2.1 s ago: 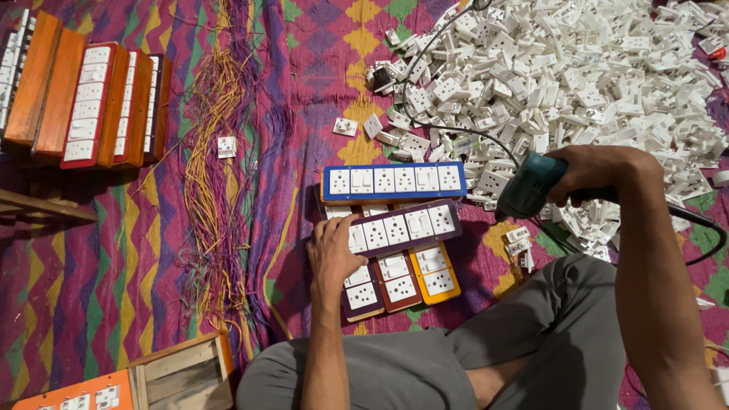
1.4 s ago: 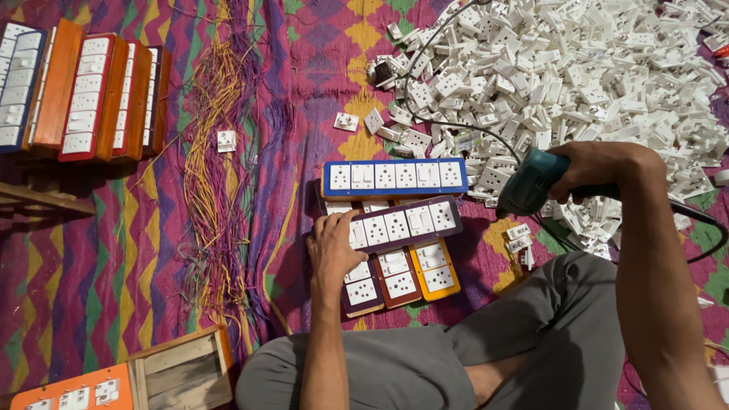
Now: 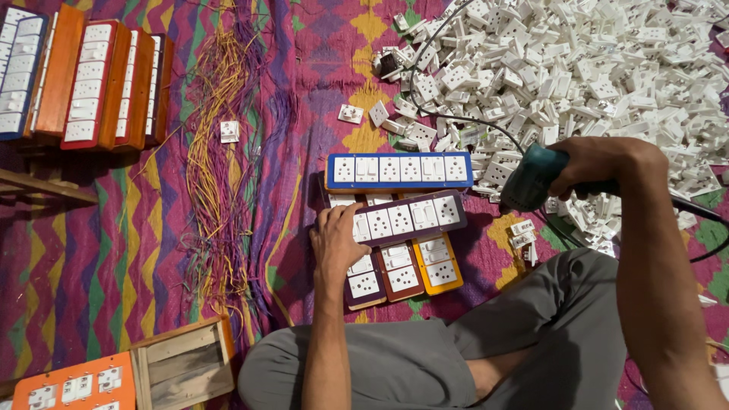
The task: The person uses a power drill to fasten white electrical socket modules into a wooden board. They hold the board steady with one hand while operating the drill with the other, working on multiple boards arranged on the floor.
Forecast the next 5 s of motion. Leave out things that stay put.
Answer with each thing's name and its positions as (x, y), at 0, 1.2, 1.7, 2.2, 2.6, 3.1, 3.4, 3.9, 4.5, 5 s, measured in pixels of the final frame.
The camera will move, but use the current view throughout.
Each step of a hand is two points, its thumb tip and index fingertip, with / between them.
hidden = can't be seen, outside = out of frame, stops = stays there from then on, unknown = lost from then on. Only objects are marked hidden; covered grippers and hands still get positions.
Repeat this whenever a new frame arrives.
left hand: (370, 252)/(358, 205) (370, 253)/(359, 206) (371, 252)/(360, 205) (359, 255)/(335, 209) (334, 248)/(333, 208) (335, 247)/(328, 206) (327, 238)/(319, 213) (319, 245)/(310, 211) (320, 243)/(321, 209) (342, 254)/(335, 209)

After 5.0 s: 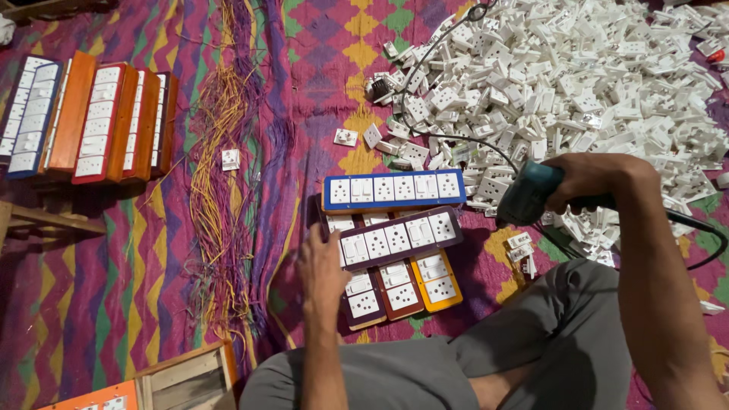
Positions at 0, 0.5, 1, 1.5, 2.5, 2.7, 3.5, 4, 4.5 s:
left hand: (343, 275)/(334, 231) (395, 267)/(388, 223) (399, 269)/(391, 231) (396, 271)/(393, 224) (394, 270)/(388, 221) stops

